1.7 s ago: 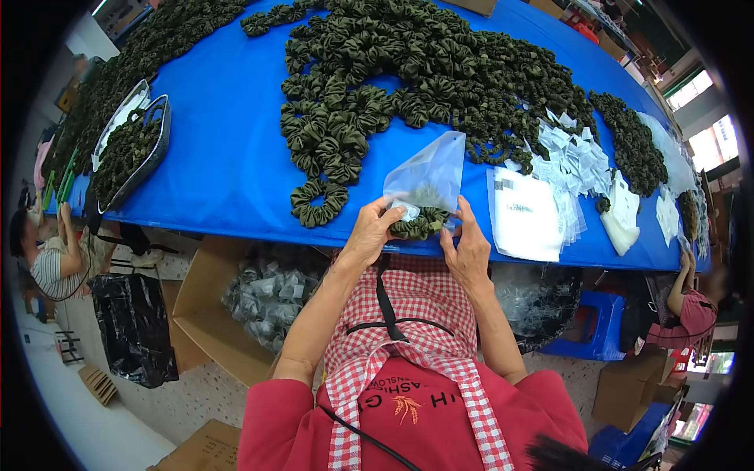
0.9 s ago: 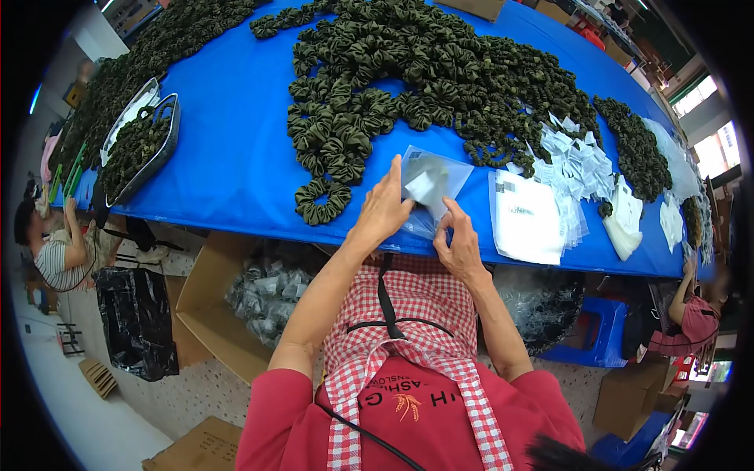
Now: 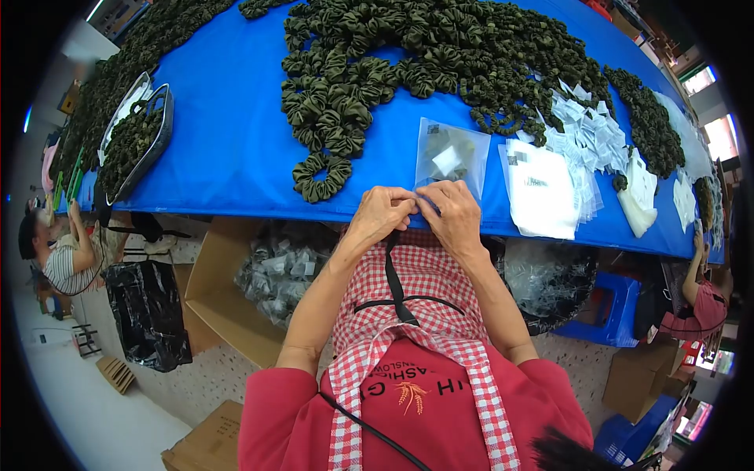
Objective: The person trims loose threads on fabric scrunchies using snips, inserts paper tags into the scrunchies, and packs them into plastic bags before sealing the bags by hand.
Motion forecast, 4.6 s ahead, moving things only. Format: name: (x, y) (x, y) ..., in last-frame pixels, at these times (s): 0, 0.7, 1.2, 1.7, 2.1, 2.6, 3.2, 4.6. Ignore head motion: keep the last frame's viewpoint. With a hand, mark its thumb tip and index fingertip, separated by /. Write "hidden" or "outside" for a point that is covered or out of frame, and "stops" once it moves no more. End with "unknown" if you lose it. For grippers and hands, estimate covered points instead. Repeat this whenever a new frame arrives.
clear plastic bag: (450, 167) (451, 178) (454, 193) (456, 194) (455, 194) (460, 185) (455, 184) hidden
green scrunchie bundle with white tag: (448, 158) (450, 166) (455, 183) (457, 182) (455, 185) (460, 182) (455, 183) hidden
large green scrunchie: (322, 177) (322, 177) (322, 177) (322, 177) (322, 177) (322, 177) (322, 177) (382, 158)
left hand: (412, 200)/(414, 205) (410, 196)/(410, 212) (404, 215)/(429, 196) (414, 217)/(433, 202) (416, 223)/(428, 212) (425, 192)/(417, 201) (429, 177)/(419, 190) (381, 167)/(377, 147)
right hand: (424, 200)/(423, 193) (544, 239)/(543, 239) (508, 242)/(503, 233) (561, 280)/(563, 277) (484, 235)/(474, 221) (478, 203)/(481, 210) (480, 189)/(481, 200) (477, 116)/(482, 108)

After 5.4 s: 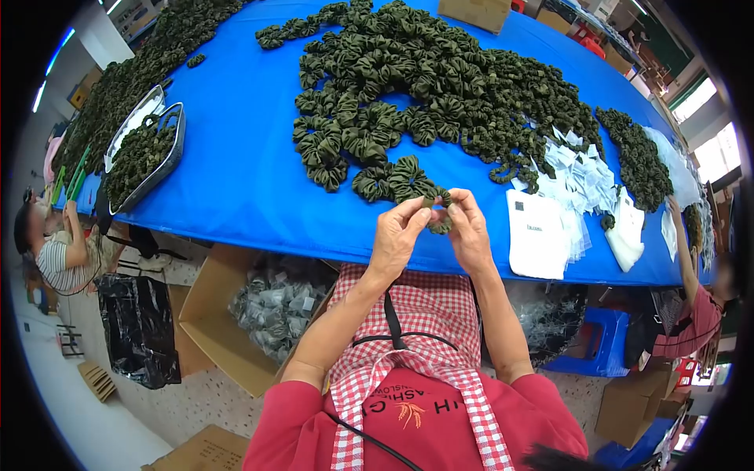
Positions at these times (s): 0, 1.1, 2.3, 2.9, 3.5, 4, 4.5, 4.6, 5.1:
thin green scrunchie: (438, 212) (438, 241) (428, 250) (425, 254) (427, 281) (430, 285) (429, 282) (428, 281) (421, 262)
left hand: (429, 210)/(436, 200) (432, 228)/(438, 226) (426, 238)/(424, 238) (410, 239)/(417, 240) (424, 266)/(420, 260) (423, 274)/(413, 269) (414, 269)/(404, 264) (413, 267)/(403, 263) (401, 259)/(418, 270)
right hand: (452, 205)/(450, 190) (445, 239)/(445, 223) (437, 253)/(439, 233) (437, 255)/(442, 234) (449, 268)/(434, 251) (423, 282)/(429, 268) (427, 281)/(430, 265) (427, 279)/(429, 262) (429, 256)/(435, 239)

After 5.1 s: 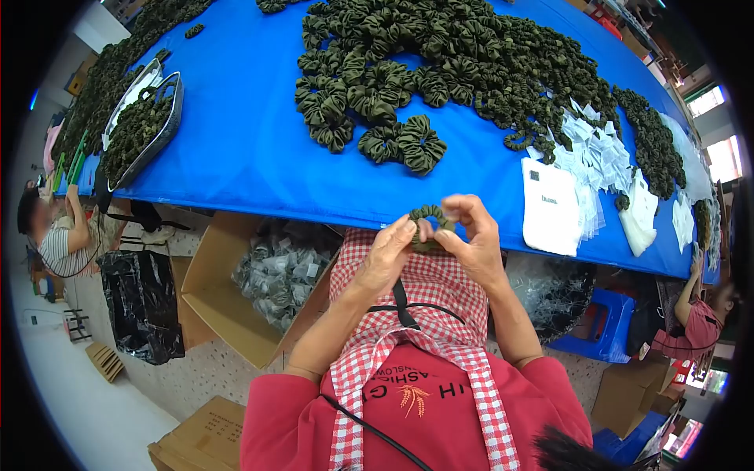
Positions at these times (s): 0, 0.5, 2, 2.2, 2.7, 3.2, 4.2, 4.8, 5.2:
large green scrunchie: (421, 144) (421, 144) (497, 182) (481, 185) (472, 181) (470, 180) (473, 182) (474, 226) (456, 245)
thin green scrunchie: (431, 228) (435, 236) (489, 200) hidden hidden hidden hidden hidden hidden
small white paper tag: hidden hidden hidden hidden hidden hidden (549, 169) (462, 227) (451, 248)
clear plastic bag: hidden hidden hidden hidden hidden hidden hidden (548, 206) (468, 173)
left hand: (410, 224)/(428, 237) (401, 209)/(414, 231) (487, 196)/(483, 164) (471, 181)/(476, 173) (464, 171)/(463, 162) (459, 173)/(459, 159) (464, 176)/(462, 166) (461, 215)/(467, 204) (451, 249)/(456, 228)
right hand: (440, 222)/(447, 204) (458, 229)/(458, 205) (503, 186)/(517, 170) (568, 175)/(576, 165) (579, 170)/(578, 168) (581, 179)/(581, 173) (554, 171)/(551, 165) (554, 217)/(546, 203) (469, 197)/(466, 177)

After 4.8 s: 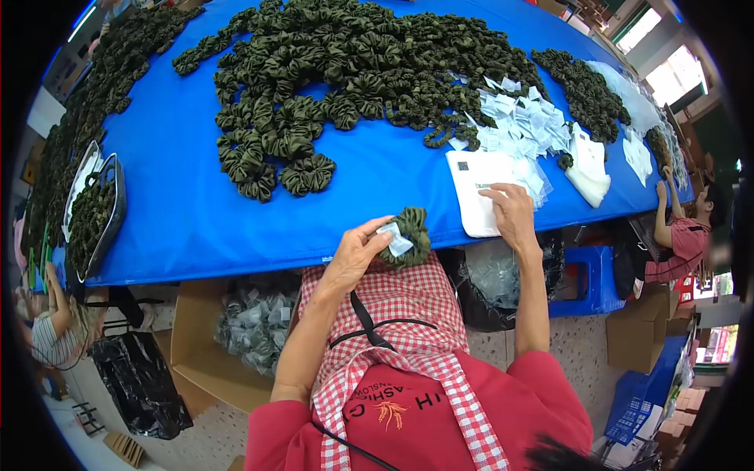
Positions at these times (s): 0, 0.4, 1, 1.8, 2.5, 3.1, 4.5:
large green scrunchie: (405, 237) (394, 259) (386, 241) (383, 236) (373, 215) (354, 199) (378, 170)
small white paper tag: (395, 240) (391, 263) (376, 244) (377, 232) (363, 197) (339, 182) (363, 167)
clear plastic bag: (481, 192) (390, 186) (399, 189) (397, 208) (377, 158) (354, 157) (381, 180)
left hand: (389, 230)/(395, 217) (390, 265)/(392, 242) (375, 242)/(378, 226) (374, 226)/(366, 193) (360, 193)/(366, 181) (333, 182)/(338, 173) (363, 181)/(347, 186)
right hand: (490, 201)/(478, 190) (397, 209)/(389, 191) (405, 214)/(399, 205) (402, 209)/(399, 201) (405, 223)/(409, 187) (385, 208)/(386, 184) (403, 223)/(398, 199)

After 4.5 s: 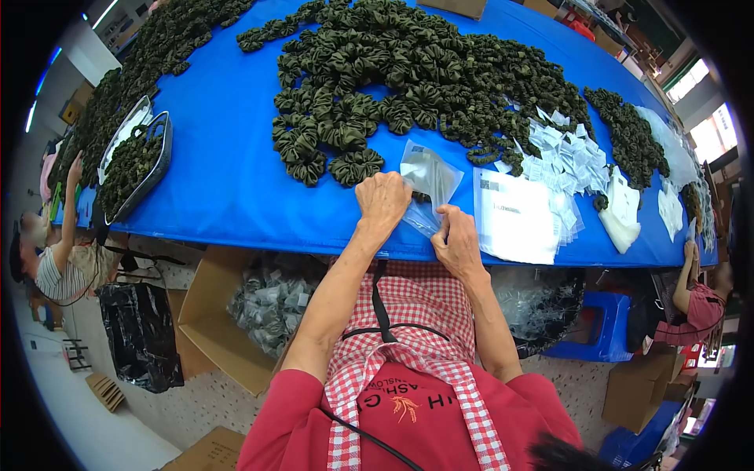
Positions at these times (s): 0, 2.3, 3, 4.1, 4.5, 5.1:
large green scrunchie: (425, 178) (434, 208) (435, 212) (426, 207) hidden hidden
large green scrunchie: (356, 166) (356, 166) (356, 166) (356, 166) (356, 166) (373, 166)
small white paper tag: (411, 172) (419, 205) (415, 223) (413, 215) hidden hidden
clear plastic bag: (426, 187) (430, 220) (434, 211) (426, 207) (268, 291) hidden
left hand: (409, 186)/(393, 187) (397, 236)/(388, 256) (400, 229)/(401, 229) (408, 204)/(396, 195) (252, 250)/(250, 246) (366, 185)/(360, 171)
right hand: (439, 232)/(439, 208) (528, 316)/(530, 314) (457, 238)/(453, 241) (458, 213)/(457, 192) (445, 178)/(438, 166) (457, 123)/(459, 118)

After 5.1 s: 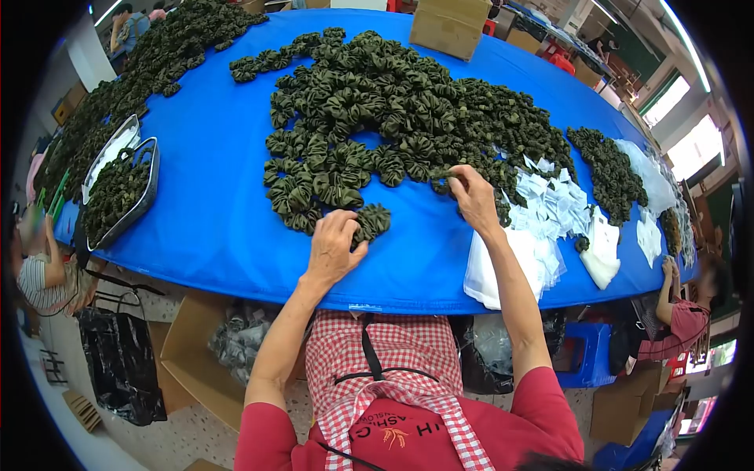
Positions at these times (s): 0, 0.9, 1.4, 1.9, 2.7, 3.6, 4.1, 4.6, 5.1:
thin green scrunchie: (445, 184) (408, 250) (403, 272) (401, 288) (320, 298) (304, 244) (313, 267) (376, 295) (377, 296)
blue table cover: (401, 230) (401, 230) (401, 230) (401, 230) (401, 230) (349, 255) (367, 239) (357, 247) (357, 247)
left hand: (361, 241)/(356, 228) (390, 241)/(383, 230) (390, 252)/(397, 269) (402, 271)/(406, 280) (311, 285)/(320, 289) (285, 234)/(295, 232) (297, 267)/(307, 260) (362, 294)/(372, 290) (368, 295)/(378, 294)
right hand: (452, 181)/(454, 175) (422, 239)/(415, 240) (418, 263)/(418, 256) (427, 274)/(428, 274) (373, 290)/(378, 285) (250, 270)/(244, 257) (307, 274)/(304, 264) (397, 312)/(407, 298) (390, 299)/(400, 288)

